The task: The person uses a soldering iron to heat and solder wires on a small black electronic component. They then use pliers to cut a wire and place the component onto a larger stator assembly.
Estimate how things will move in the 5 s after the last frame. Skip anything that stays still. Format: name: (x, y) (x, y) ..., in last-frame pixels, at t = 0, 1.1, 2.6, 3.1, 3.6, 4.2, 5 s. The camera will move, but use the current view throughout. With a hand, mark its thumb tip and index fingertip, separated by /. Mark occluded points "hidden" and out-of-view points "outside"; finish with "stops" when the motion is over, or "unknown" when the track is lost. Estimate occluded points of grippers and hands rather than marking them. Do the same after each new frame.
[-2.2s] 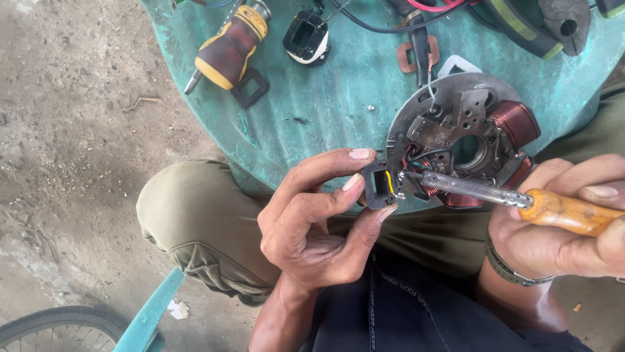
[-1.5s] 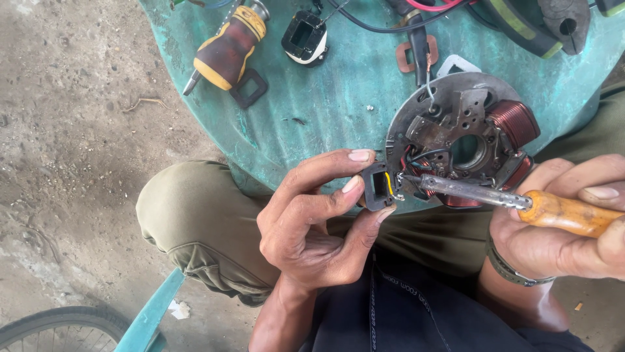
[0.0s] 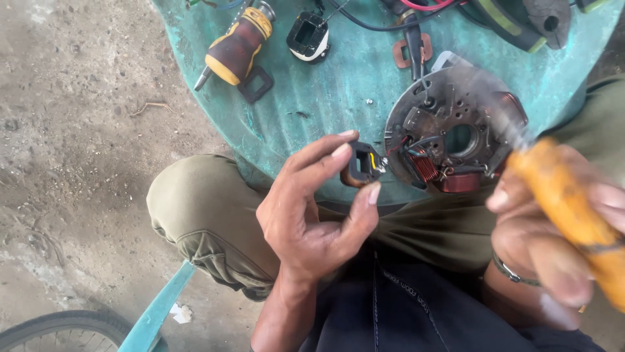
soldering iron with orange wooden handle: (542, 168) (444, 141) outside hidden hidden (624, 150) (586, 210)
small black copper-wound coil with yellow wire: (362, 163) (383, 168) (378, 167) (376, 170) (377, 178) (371, 178) (385, 185)
left hand: (372, 182)/(344, 155) (388, 188)/(367, 146) (387, 185)/(366, 139) (380, 187)/(363, 144) (381, 190)/(367, 159) (378, 196)/(362, 164) (380, 199)/(374, 162)
right hand: (569, 291)/(610, 196) (422, 163)/(425, 179) (607, 197)/(552, 163) unknown

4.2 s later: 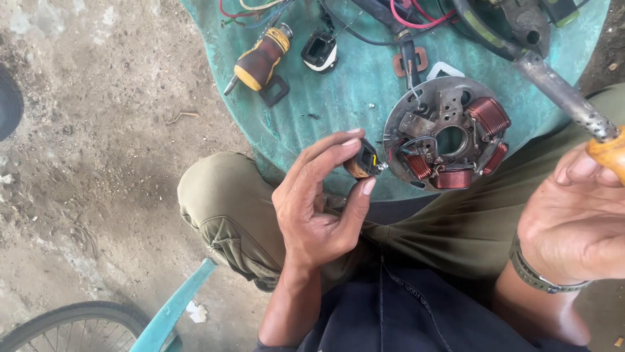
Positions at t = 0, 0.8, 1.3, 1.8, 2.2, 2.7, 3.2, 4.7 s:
soldering iron with orange wooden handle: (607, 147) (558, 194) (572, 179) (541, 205) (528, 205) (523, 205) (521, 207) (519, 215)
small black copper-wound coil with yellow wire: (363, 159) (374, 164) (368, 174) (369, 171) (371, 173) (370, 178) stops
left hand: (369, 176)/(355, 147) (371, 178)/(364, 144) (369, 188)/(362, 148) (374, 180)/(361, 152) (364, 180)/(364, 161) (364, 175)/(367, 166) (365, 178)/(368, 171) (365, 182)/(366, 172)
right hand: outside/(599, 179) outside outside outside/(599, 194) (624, 256)/(588, 197) (614, 258)/(582, 201) (611, 261)/(582, 206) (607, 277)/(578, 215)

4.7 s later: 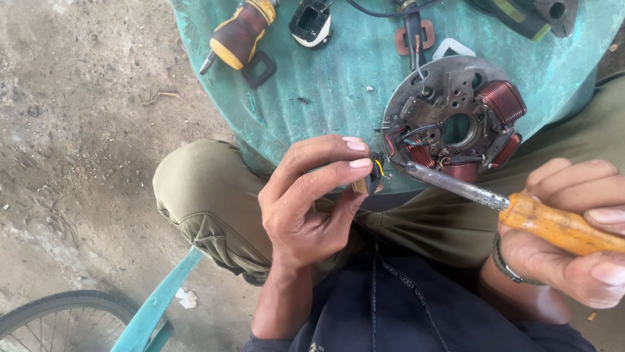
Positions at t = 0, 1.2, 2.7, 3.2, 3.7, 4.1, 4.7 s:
soldering iron with orange wooden handle: (524, 212) (526, 217) (514, 233) (510, 240) (517, 244) (513, 239) (512, 236)
small black copper-wound coil with yellow wire: (369, 176) (363, 163) (373, 172) (374, 179) (372, 169) stops
left hand: (362, 180)/(364, 169) (380, 186)/(348, 139) (394, 196)/(357, 155) (369, 184)/(358, 175) (369, 177)/(369, 180) stops
right hand: (619, 282)/(587, 214) (617, 291)/(594, 216) (597, 320)/(586, 254) (589, 331)/(575, 261) (591, 335)/(585, 261) (597, 329)/(583, 259) (596, 332)/(584, 256)

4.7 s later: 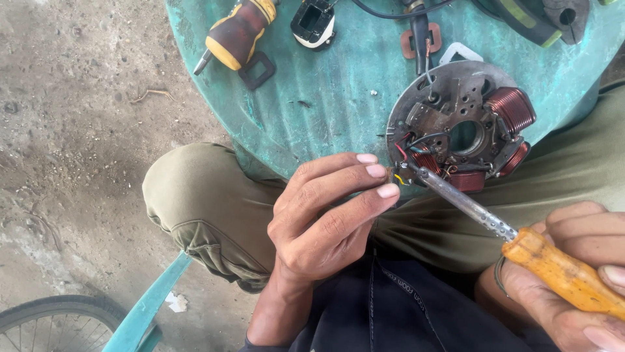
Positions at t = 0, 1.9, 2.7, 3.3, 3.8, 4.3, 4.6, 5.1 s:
soldering iron with orange wooden handle: (526, 248) hidden outside outside outside stops
small black copper-wound coil with yellow wire: (393, 180) (368, 152) (340, 156) (342, 160) (399, 170) (365, 168) (352, 160) (360, 177)
cutting pliers with black and green handles: (522, 17) (522, 17) (522, 17) (522, 17) (522, 17) (522, 17) outside (461, 85)
left hand: (386, 187)/(388, 191) (392, 171)/(339, 142) (353, 166)/(319, 138) (356, 172)/(322, 146) (419, 184)/(377, 150) (380, 179)/(346, 153) (359, 166)/(330, 148) (354, 179)/(351, 172)
right hand: (617, 350)/(599, 269) outside outside outside outside (517, 43)/outside (472, 16)/outside unknown

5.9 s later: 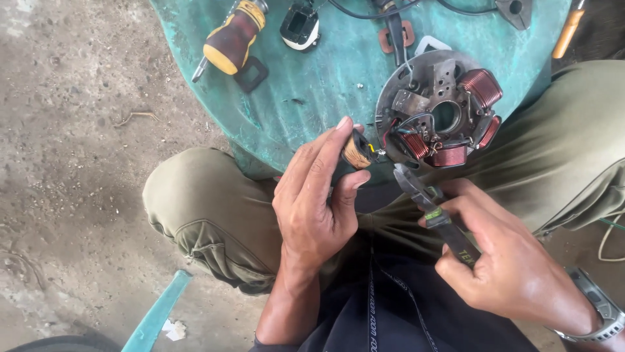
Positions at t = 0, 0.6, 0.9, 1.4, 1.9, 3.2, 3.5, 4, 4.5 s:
small black copper-wound coil with yellow wire: (357, 151) (364, 153) (364, 152) (368, 153) (369, 154) (342, 142) (314, 121) (304, 115) (306, 118)
cutting pliers with black and green handles: (436, 213) (426, 202) (429, 201) (427, 203) (428, 203) (416, 209) (432, 230) (539, 215) (574, 171)
left hand: (361, 176)/(347, 128) (362, 174)/(353, 127) (362, 173)/(354, 124) (365, 172)/(357, 124) (368, 168)/(359, 126) (350, 157)/(327, 116) (324, 132)/(299, 102) (319, 125)/(293, 101) (320, 130)/(295, 108)
right hand: (449, 250)/(430, 223) (434, 235)/(438, 201) (439, 239)/(435, 203) (437, 241)/(430, 208) (441, 237)/(428, 224) (432, 246)/(408, 239) (451, 261)/(413, 251) (527, 246)/(498, 230) (566, 224)/(544, 199)

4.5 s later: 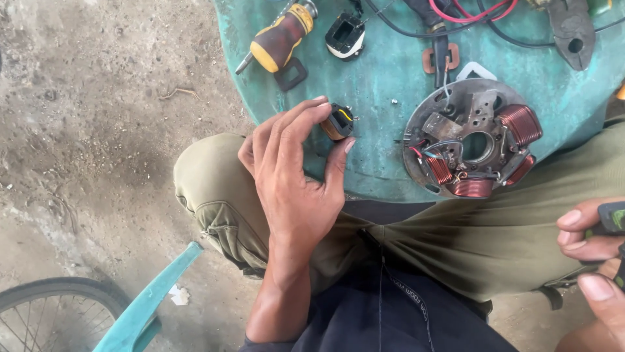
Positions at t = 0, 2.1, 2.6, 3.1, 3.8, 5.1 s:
small black copper-wound coil with yellow wire: (338, 121) (321, 141) (321, 141) (321, 141) (321, 141) hidden
cutting pliers with black and green handles: (611, 223) hidden outside outside outside outside
small black coil with white wrapping: (345, 36) (345, 36) (345, 36) (345, 36) (345, 36) (418, 54)
left hand: (349, 136)/(328, 110) (327, 149)/(318, 125) outside unknown

